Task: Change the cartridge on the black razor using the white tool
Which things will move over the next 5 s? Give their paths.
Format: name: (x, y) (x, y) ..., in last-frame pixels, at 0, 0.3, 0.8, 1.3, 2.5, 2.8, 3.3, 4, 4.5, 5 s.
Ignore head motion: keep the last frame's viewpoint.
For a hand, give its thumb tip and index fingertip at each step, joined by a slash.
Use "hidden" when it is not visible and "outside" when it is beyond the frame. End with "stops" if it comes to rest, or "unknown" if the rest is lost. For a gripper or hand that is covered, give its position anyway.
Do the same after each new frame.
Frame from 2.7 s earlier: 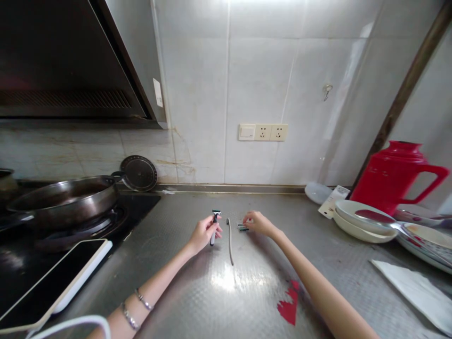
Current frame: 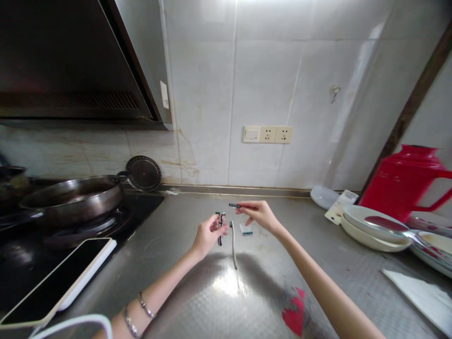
black and silver razor handle: (220, 229) (221, 227) (234, 221) (234, 222) (233, 222) (234, 223) (234, 224) (234, 225) (230, 220) (226, 216)
black and teal razor cartridge: (234, 205) (234, 203) (233, 205) (232, 206) (232, 207) (233, 207) (233, 208) (234, 209) (234, 202) (222, 195)
left hand: (228, 227)/(224, 223) (231, 227)/(222, 224) (242, 224)/(234, 228) (243, 224)/(235, 229) (242, 223)/(235, 228) (243, 223)/(236, 228) (242, 222)/(237, 228) (243, 223)/(240, 227) (240, 217)/(236, 220) (230, 203)/(232, 198)
right hand: (240, 209)/(235, 204) (242, 209)/(236, 204) (242, 209)/(235, 204) (241, 211)/(234, 206) (240, 211)/(234, 207) (241, 211)/(234, 208) (241, 211)/(234, 209) (241, 212)/(235, 212) (243, 208)/(237, 198) (231, 218)/(231, 225)

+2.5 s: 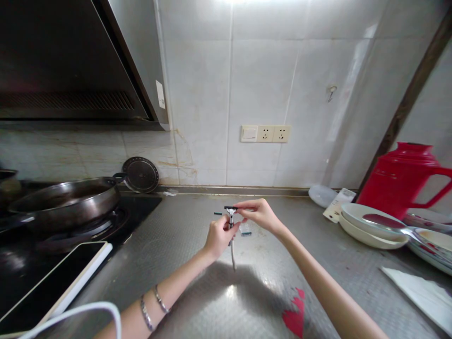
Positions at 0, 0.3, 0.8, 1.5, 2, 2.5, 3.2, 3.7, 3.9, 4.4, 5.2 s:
black and silver razor handle: (231, 223) (232, 224) (232, 225) (232, 226) (228, 221) (223, 217) (222, 222) (219, 235) (219, 239) stops
black and teal razor cartridge: (230, 207) (231, 207) (231, 208) (232, 209) (233, 202) (220, 196) (222, 209) (222, 221) stops
left hand: (240, 224)/(234, 229) (241, 223)/(234, 229) (241, 223)/(236, 229) (241, 223)/(238, 228) (238, 218)/(234, 220) (228, 204)/(230, 199) (215, 210)/(215, 208) (207, 201)/(207, 205) (207, 201)/(207, 204) (209, 208)/(209, 211) (213, 215)/(217, 207)
right hand: (239, 212)/(232, 208) (239, 211)/(233, 208) (239, 212)/(232, 210) (240, 213)/(233, 212) (241, 208)/(235, 198) (229, 219)/(229, 226) (226, 226)/(231, 237) unknown

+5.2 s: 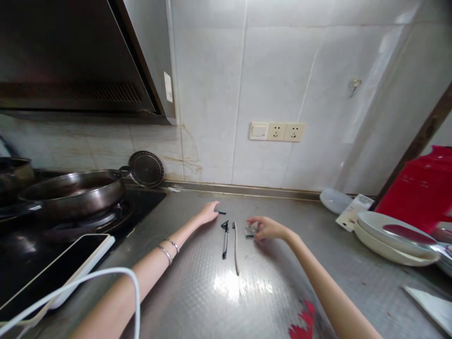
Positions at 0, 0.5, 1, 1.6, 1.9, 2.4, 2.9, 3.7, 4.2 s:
black and teal razor cartridge: (222, 213) (222, 213) (223, 212) (242, 212) (245, 212) (245, 212) (251, 228) stops
left hand: (216, 214)/(221, 206) (217, 214)/(222, 208) (219, 212)/(223, 209) (237, 214)/(243, 207) (240, 215)/(244, 207) (242, 220)/(245, 206) (249, 246)/(248, 216) (248, 239)/(250, 218) (248, 239)/(251, 218)
right hand: (258, 238)/(247, 222) (256, 238)/(246, 224) (256, 230)/(250, 223) (249, 215)/(247, 211) (248, 216)/(247, 215) (249, 215)/(248, 215) (256, 230)/(254, 229) stops

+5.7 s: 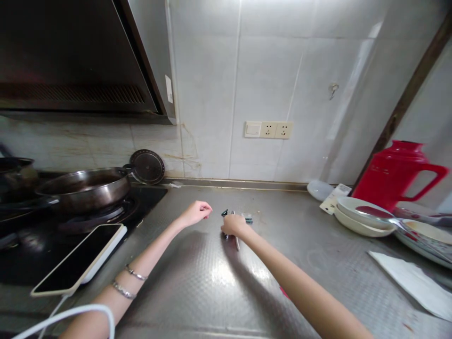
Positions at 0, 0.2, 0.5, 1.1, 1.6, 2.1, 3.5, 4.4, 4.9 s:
black and silver razor handle: hidden hidden (258, 213) (293, 226) (294, 229) hidden (291, 228) stops
white toothbrush: (237, 240) (237, 240) (237, 240) (237, 229) (236, 227) (274, 219) (307, 233) (318, 243) (318, 243)
black and teal razor cartridge: (249, 219) (249, 219) (249, 219) (249, 219) (249, 219) (249, 219) (248, 217) (280, 234) (311, 222)
black and teal razor cartridge: hidden hidden (252, 202) (284, 215) (285, 217) hidden (284, 216) stops
clear plastic cartridge case: (249, 219) (249, 219) (249, 219) (249, 219) (249, 219) (249, 219) (248, 217) (281, 234) (311, 222)
left hand: (211, 211)/(213, 213) (211, 213)/(213, 215) (218, 217)/(217, 219) (242, 235)/(235, 236) (237, 231)/(234, 233) (271, 231)/(266, 231) (243, 222)/(245, 211) (274, 241)/(275, 223) (240, 216)/(240, 208)

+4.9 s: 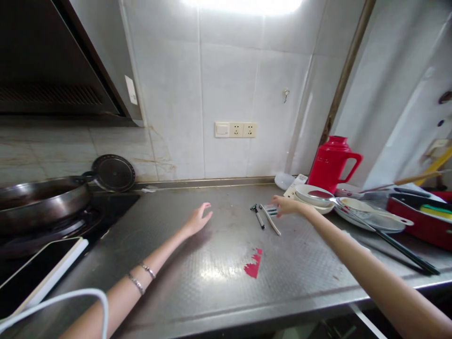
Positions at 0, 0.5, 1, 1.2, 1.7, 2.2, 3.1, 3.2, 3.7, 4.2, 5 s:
black and silver razor handle: (259, 218) (259, 218) (259, 218) (259, 218) (259, 218) (259, 218) (259, 218) (259, 218) (260, 219) (242, 217) (211, 213)
black and teal razor cartridge: (254, 207) (254, 207) (254, 207) (254, 207) (254, 207) (254, 207) (254, 207) (253, 207) (253, 208) (237, 206) (209, 202)
left hand: (211, 213)/(211, 206) (183, 209)/(185, 209) (181, 212)/(183, 211) (179, 213)/(181, 211) (181, 216)/(182, 211) (183, 218)/(183, 213) (183, 218)/(183, 213) (183, 218)/(183, 213) (183, 218)/(183, 214) (183, 217)/(184, 215) (213, 210)/(213, 220)
right hand: (279, 218)/(269, 208) (286, 222)/(275, 212) (277, 215)/(271, 203) (257, 209)/(252, 199) (236, 213)/(233, 212) (239, 215)/(234, 217) (238, 214)/(234, 213) (245, 209)/(243, 205) (260, 220)/(264, 225) unknown

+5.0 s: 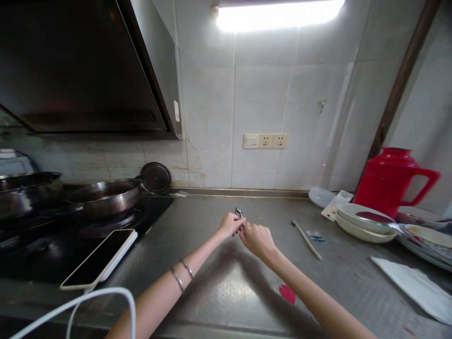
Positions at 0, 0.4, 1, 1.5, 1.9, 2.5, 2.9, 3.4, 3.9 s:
black and silver razor handle: (241, 222) (222, 229) (222, 232) (222, 230) (223, 230) (229, 230) stops
white toothbrush: (307, 240) (307, 240) (307, 240) (302, 236) (306, 238) (268, 230) (241, 231) (240, 236) (240, 236)
black and teal razor cartridge: (238, 211) (222, 215) (223, 218) (221, 218) (222, 217) (227, 217) (228, 217) (228, 218) hidden
left hand: (244, 219)/(243, 230) (224, 221)/(223, 226) (225, 225)/(221, 228) (225, 226)/(220, 231) (224, 228)/(221, 232) (230, 228)/(226, 230) (232, 229)/(228, 230) (231, 221)/(226, 228) (233, 217)/(232, 223)
right hand: (243, 230)/(247, 233) (262, 228)/(268, 236) (295, 231)/(299, 236) (302, 241)/(309, 248) (308, 241)/(313, 247) (270, 235)/(273, 242) (242, 237)/(245, 240) (257, 234)/(257, 237) (335, 243)/(318, 220)

